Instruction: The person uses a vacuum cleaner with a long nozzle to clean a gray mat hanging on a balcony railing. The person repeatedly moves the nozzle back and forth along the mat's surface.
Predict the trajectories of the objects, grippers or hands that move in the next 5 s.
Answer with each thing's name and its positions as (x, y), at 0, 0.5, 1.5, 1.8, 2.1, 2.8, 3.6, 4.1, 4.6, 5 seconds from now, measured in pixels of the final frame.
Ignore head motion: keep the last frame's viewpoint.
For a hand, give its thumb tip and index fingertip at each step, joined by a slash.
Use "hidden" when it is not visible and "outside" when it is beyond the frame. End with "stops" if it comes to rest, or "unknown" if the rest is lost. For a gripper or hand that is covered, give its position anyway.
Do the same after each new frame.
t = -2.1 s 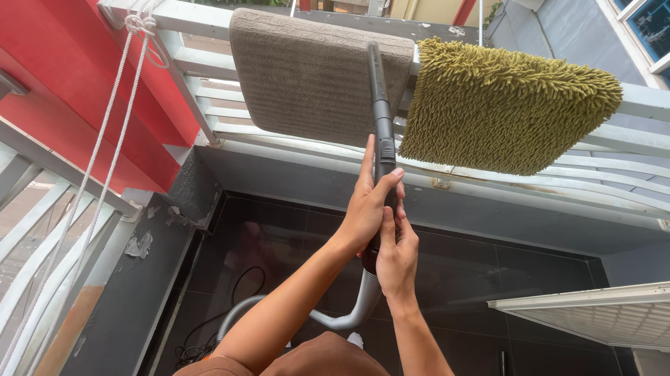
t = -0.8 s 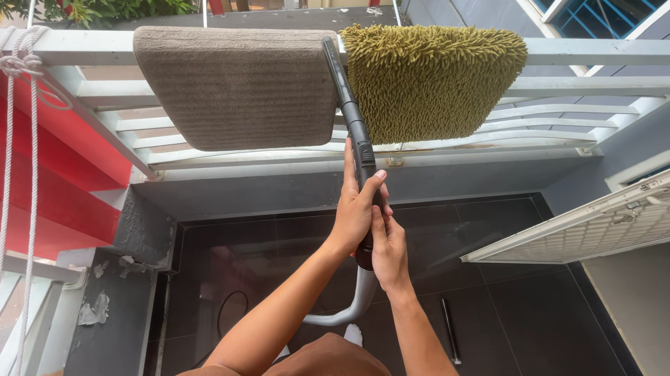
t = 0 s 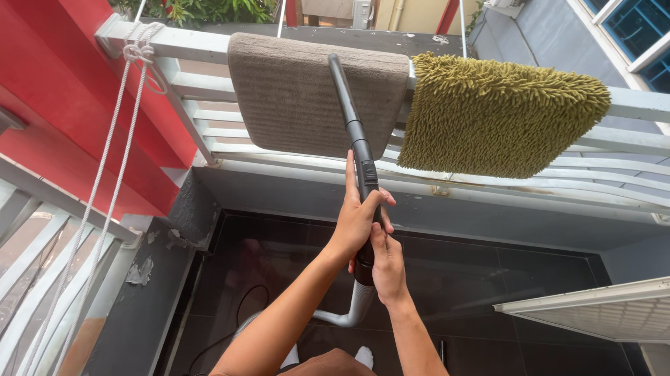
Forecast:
black vacuum wand with long nozzle and gray hose: (364, 162) (364, 171) (364, 170) (355, 169) (349, 172) (328, 163) (375, 153) (368, 154) (352, 156) (346, 155)
left hand: (381, 194)/(343, 154) (387, 201)/(344, 162) (384, 200)/(349, 163) (374, 196)/(340, 163) (371, 199)/(333, 164) (351, 191)/(313, 157) (400, 177)/(352, 149) (389, 176)/(349, 148) (360, 203)/(321, 164) (265, 269)/(264, 255)
right hand: (380, 226)/(353, 246) (387, 229)/(359, 250) (380, 239)/(364, 257) (368, 238)/(354, 256) (367, 242)/(351, 261) (350, 234)/(336, 250) (398, 218)/(377, 235) (385, 213)/(365, 234) (374, 216)/(352, 238) (368, 214)/(349, 239)

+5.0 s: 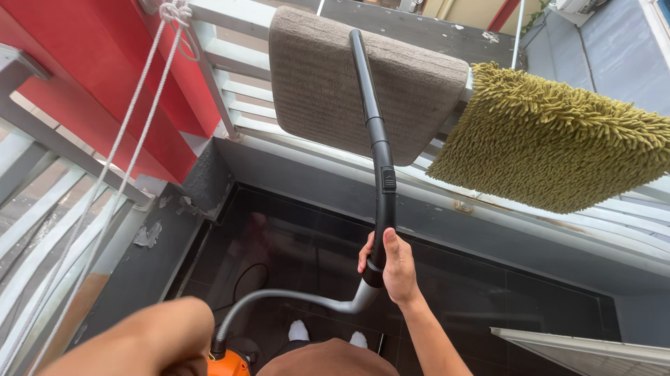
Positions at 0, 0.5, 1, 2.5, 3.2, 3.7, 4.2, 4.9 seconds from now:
black vacuum wand with long nozzle and gray hose: (383, 162) (388, 153) (390, 152) (369, 162) (445, 162) (436, 161) (390, 153) (418, 163)
left hand: (291, 286)/(290, 267) (167, 78)/(167, 75) (349, 160)/(362, 157) (389, 187)/(370, 172) (465, 193)/(426, 155) (456, 187)/(411, 148) (402, 181)/(371, 140) (430, 190)/(404, 151)
right hand: (396, 230)/(370, 249) (404, 211)/(377, 235) (407, 216)/(383, 233) (391, 223)/(369, 236) (453, 236)/(421, 246) (453, 240)/(420, 244) (392, 227)/(367, 242) (413, 236)/(384, 251)

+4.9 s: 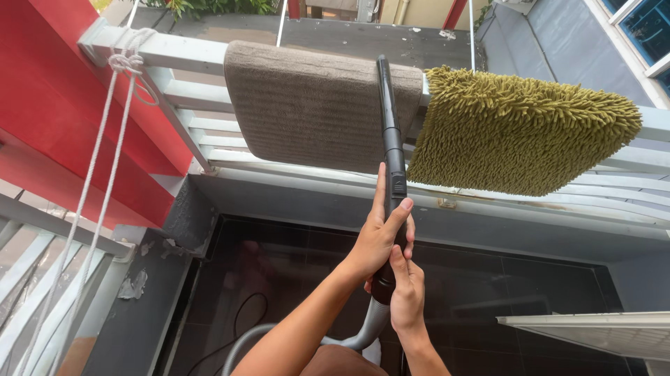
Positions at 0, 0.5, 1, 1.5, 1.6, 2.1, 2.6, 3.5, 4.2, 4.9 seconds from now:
black vacuum wand with long nozzle and gray hose: (396, 173) (420, 163) (449, 173) (449, 177) (449, 181) (436, 176) (406, 172) (380, 173) (375, 173) (368, 175)
left hand: (411, 201)/(380, 163) (431, 189)/(400, 156) (472, 192)/(419, 150) (471, 199)/(421, 163) (472, 205)/(423, 166) (461, 198)/(411, 162) (427, 192)/(384, 157) (400, 190)/(357, 157) (399, 193)/(352, 163) (392, 194)/(346, 165)
right hand: (402, 249)/(375, 267) (427, 240)/(401, 257) (466, 250)/(434, 271) (470, 252)/(443, 272) (469, 257)/(442, 275) (458, 248)/(431, 271) (424, 244)/(398, 265) (405, 239)/(376, 263) (406, 238)/(381, 265) (403, 238)/(376, 266)

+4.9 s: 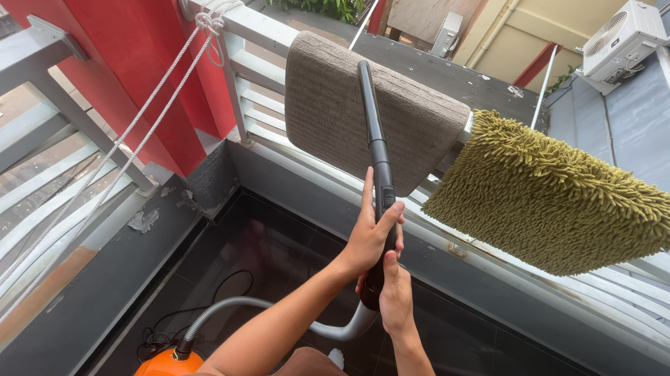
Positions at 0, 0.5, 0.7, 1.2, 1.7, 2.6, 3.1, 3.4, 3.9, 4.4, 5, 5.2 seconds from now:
black vacuum wand with long nozzle and gray hose: (384, 184) (375, 176) (367, 171) (360, 174) (362, 173) (361, 171) (374, 171) (371, 167) (380, 157) (359, 150) (342, 151) (341, 156)
left hand: (400, 207)/(368, 169) (390, 196)/(358, 160) (382, 194)/(352, 160) (375, 197)/(344, 162) (377, 194)/(347, 158) (378, 192)/(346, 157) (391, 193)/(356, 157) (391, 186)/(355, 151) (403, 170)/(358, 140) (382, 157)/(347, 122) (349, 161)/(330, 134) (347, 164)/(328, 137)
right hand: (397, 254)/(363, 273) (392, 243)/(357, 267) (383, 240)/(350, 264) (375, 243)/(343, 266) (375, 239)/(343, 261) (374, 236)/(344, 256) (387, 237)/(350, 254) (386, 233)/(352, 254) (395, 234)/(365, 249) (373, 228)/(350, 246) (357, 224)/(339, 242) (354, 229)/(336, 245)

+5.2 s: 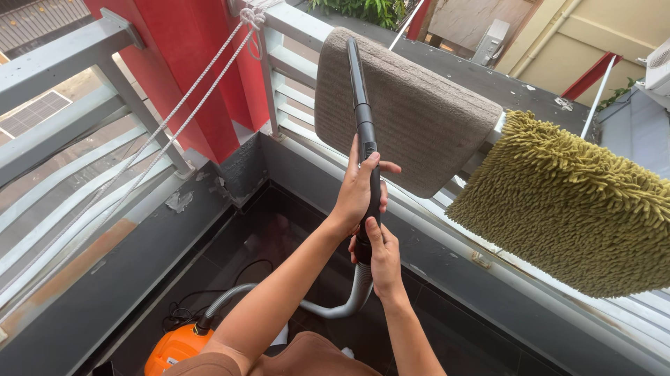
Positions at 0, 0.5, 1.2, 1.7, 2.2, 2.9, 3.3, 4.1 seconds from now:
black vacuum wand with long nozzle and gray hose: (368, 147) (376, 156) (391, 165) (365, 175) (363, 159) (382, 185) (431, 212) (475, 268)
left hand: (374, 155)/(358, 129) (376, 164)/(379, 160) (396, 182)/(376, 155) (374, 192)/(350, 167) (373, 174)/(350, 152) (396, 200)/(369, 173) (448, 229)/(414, 196) (490, 275)/(456, 248)
right hand: (374, 219)/(356, 234) (379, 235)/(359, 249) (386, 243)/(367, 256) (373, 244)/(357, 257) (376, 202)/(365, 218) (388, 237)/(372, 257) (439, 271)/(419, 288) (484, 321)/(466, 338)

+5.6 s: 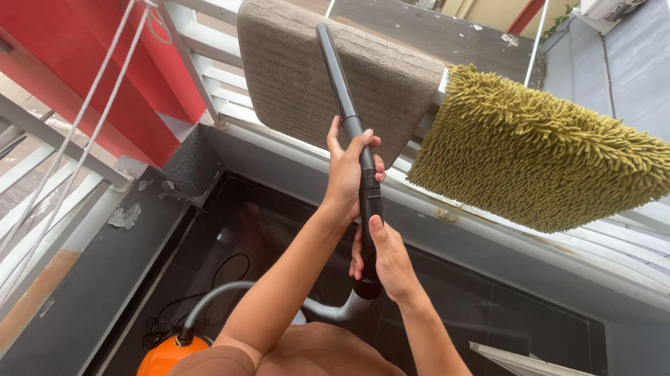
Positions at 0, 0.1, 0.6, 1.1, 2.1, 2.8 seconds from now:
black vacuum wand with long nozzle and gray hose: (362, 151) (363, 152) (402, 173) (458, 194) (418, 192) (426, 207)
left hand: (368, 133)/(337, 117) (370, 137)/(337, 121) (435, 190)/(372, 148) (487, 220)/(426, 168) (438, 196)/(392, 163) (452, 211)/(397, 176)
right hand: (380, 217)/(357, 239) (381, 216)/(359, 239) (420, 229)/(393, 254) (471, 253)/(436, 275) (436, 248)/(409, 276) (444, 259)/(415, 285)

